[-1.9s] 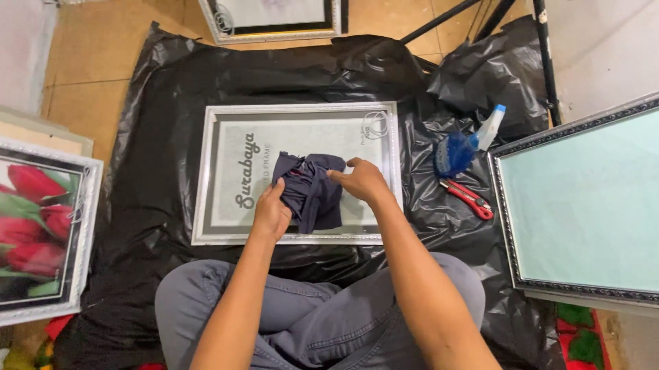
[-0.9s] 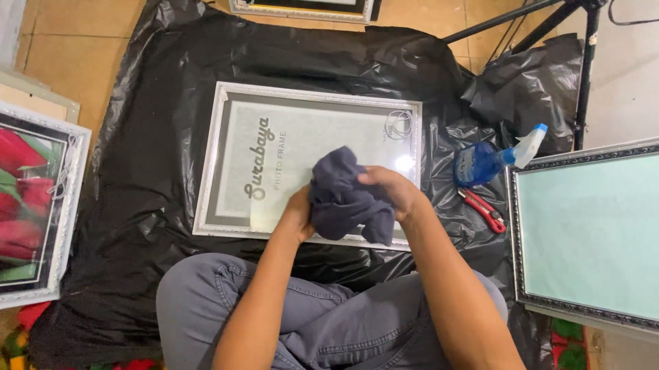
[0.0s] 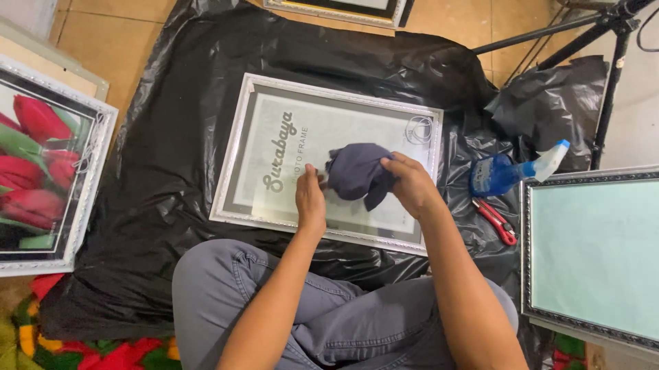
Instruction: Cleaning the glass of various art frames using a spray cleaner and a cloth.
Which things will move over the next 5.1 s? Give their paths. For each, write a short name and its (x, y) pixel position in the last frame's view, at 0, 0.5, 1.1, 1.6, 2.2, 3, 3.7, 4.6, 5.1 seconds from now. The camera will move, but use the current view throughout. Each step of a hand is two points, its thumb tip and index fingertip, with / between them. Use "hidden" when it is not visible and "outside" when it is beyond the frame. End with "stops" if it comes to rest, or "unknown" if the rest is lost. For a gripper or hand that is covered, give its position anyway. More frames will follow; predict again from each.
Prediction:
dark navy cleaning cloth: (359, 173) (270, 165) (360, 173) (305, 155) (243, 135) (410, 164) (236, 124) (410, 113) (399, 117)
left hand: (308, 162)/(320, 169) (283, 157)/(261, 149) (378, 185)/(367, 163) (383, 188)/(378, 176) (253, 134)/(230, 122) (423, 186)/(425, 155) (247, 120)/(237, 107) (419, 127)/(419, 114) (404, 128)/(409, 116)
right hand: (381, 160)/(374, 164) (400, 147)/(396, 145) (410, 133)/(403, 129) (381, 154)/(377, 149) (382, 160)/(378, 156) (392, 147)/(387, 139) (374, 157)/(369, 157) (396, 136)/(387, 134) (398, 136)/(386, 133)

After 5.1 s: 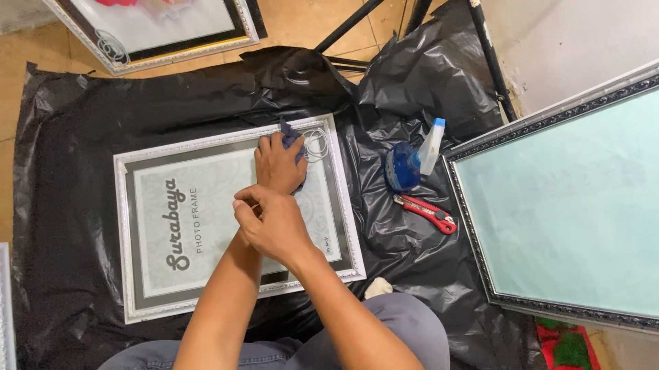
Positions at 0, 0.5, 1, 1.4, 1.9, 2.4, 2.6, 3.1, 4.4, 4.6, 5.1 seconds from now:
dark navy cleaning cloth: (291, 149) (306, 148) (262, 145) (150, 160) (200, 259) (218, 298) (237, 285) (258, 264) (193, 303) (139, 317) (184, 301)
left hand: (301, 158)/(302, 143) (332, 152)/(334, 129) (278, 144)/(272, 137) (167, 165)/(156, 159) (228, 262)/(221, 235) (245, 312)/(217, 279) (255, 310)/(236, 273) (265, 288)/(255, 250) (138, 343)/(122, 318) (133, 343)/(121, 317) (130, 346)/(115, 320)
right hand: (242, 206)/(237, 203) (245, 200)/(238, 196) (259, 195)/(252, 192) (253, 201)/(250, 197) (262, 214)/(262, 209) (275, 289)/(274, 269) (288, 303)/(288, 280) (301, 309)/(305, 287) (211, 314)/(186, 290) (158, 326)/(129, 305) (200, 314)/(181, 289)

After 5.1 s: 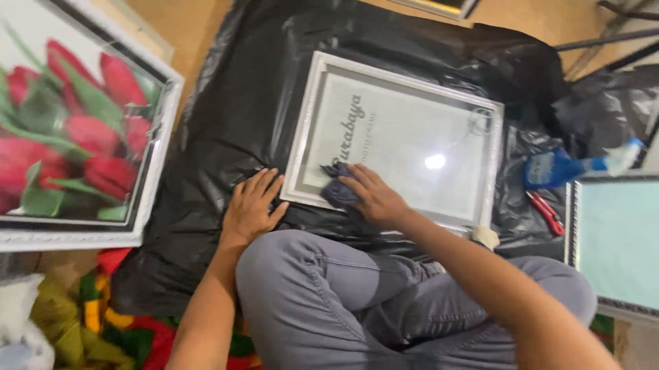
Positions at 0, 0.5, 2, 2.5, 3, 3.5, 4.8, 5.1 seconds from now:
dark navy cleaning cloth: (341, 188) (448, 207) (326, 166) (337, 98) (353, 166) (485, 197) (428, 205) (307, 185)
left hand: (286, 203)/(282, 176) (288, 206)/(286, 179) (341, 152)/(310, 138) (351, 92)/(334, 67) (355, 180)/(361, 150) (494, 211)/(501, 184) (420, 229)/(441, 203) (319, 196)/(314, 163)
right hand: (350, 204)/(342, 177) (457, 220)/(457, 188) (450, 191)/(443, 171) (445, 187)/(434, 170) (437, 187)/(431, 171) (481, 167)/(470, 151) (518, 146)/(509, 141) (506, 150)/(497, 145)

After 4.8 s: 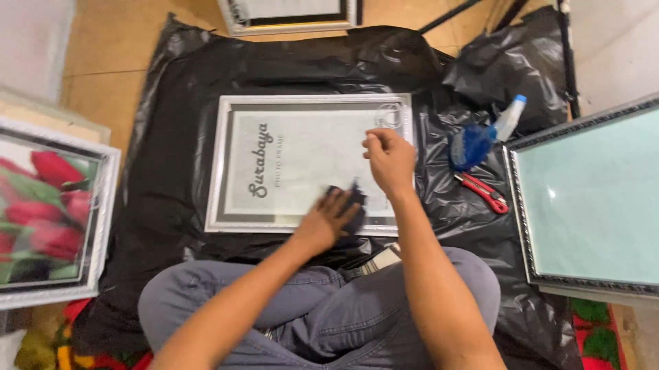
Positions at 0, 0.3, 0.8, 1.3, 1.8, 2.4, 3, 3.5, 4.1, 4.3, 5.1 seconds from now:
dark navy cleaning cloth: (345, 210) (232, 216) (221, 172) (233, 130) (249, 113) (384, 115) (406, 198) (302, 207) (236, 202) (235, 181) (226, 201)
left hand: (343, 235)/(356, 205) (246, 223)/(237, 194) (232, 162)/(215, 146) (239, 117)/(221, 107) (260, 102)/(247, 92) (401, 111)/(397, 94) (413, 220)/(423, 198) (309, 225)/(317, 198) (245, 188)/(224, 176) (245, 166)/(224, 154) (237, 190)/(219, 169)
right hand: (372, 137)/(367, 133) (364, 143)/(360, 140) (340, 141)/(338, 142) (336, 145)/(333, 148) (336, 146)/(331, 147) (367, 121)/(357, 121) (371, 122)/(363, 119) (372, 139)/(366, 138) (365, 138)/(357, 138) (362, 134)/(355, 136) (354, 135)/(349, 137)

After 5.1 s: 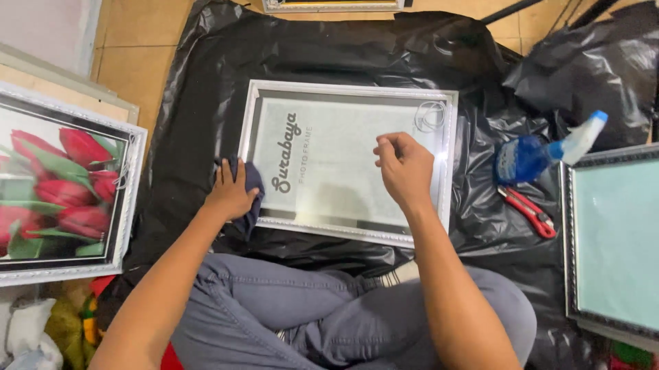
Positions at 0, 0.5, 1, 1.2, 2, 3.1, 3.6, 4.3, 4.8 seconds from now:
dark navy cleaning cloth: (243, 195) (335, 200) (390, 198) (366, 199) (318, 179) (295, 165) (300, 149) (435, 150) (317, 135)
left hand: (255, 186)/(238, 161) (357, 219)/(348, 185) (424, 240)/(428, 207) (382, 221)/(379, 188) (339, 187)/(326, 160) (317, 164)/(306, 139) (323, 148)/(303, 128) (453, 164)/(458, 134) (335, 136)/(328, 111)
right hand: (384, 142)/(378, 143) (399, 136)/(390, 134) (401, 137)/(393, 135) (405, 135)/(395, 134) (366, 140)/(361, 138) (369, 151)/(366, 151) (361, 151)/(357, 149) (369, 136)/(363, 131) (372, 141)/(365, 141)

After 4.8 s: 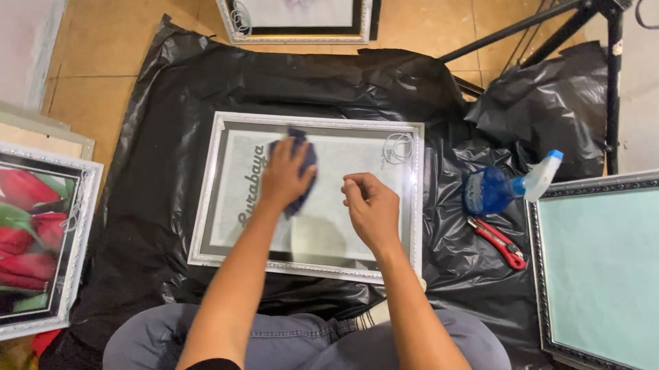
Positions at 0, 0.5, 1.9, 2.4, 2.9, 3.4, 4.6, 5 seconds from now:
dark navy cleaning cloth: (295, 168) (241, 161) (418, 207) (328, 218) (246, 228) (212, 248) (209, 217) (209, 255)
left hand: (313, 169)/(306, 144) (261, 153)/(238, 137) (432, 230)/(432, 204) (391, 281)/(400, 259) (256, 259)/(258, 214) (229, 235)/(210, 209) (215, 205)/(198, 169) (202, 261)/(207, 219)
right hand: (350, 183)/(343, 182) (326, 200)/(320, 199) (372, 170)/(362, 166) (365, 196)/(360, 193) (356, 204)/(353, 200) (350, 203)/(349, 200) (341, 192)/(339, 193) (358, 194)/(356, 193)

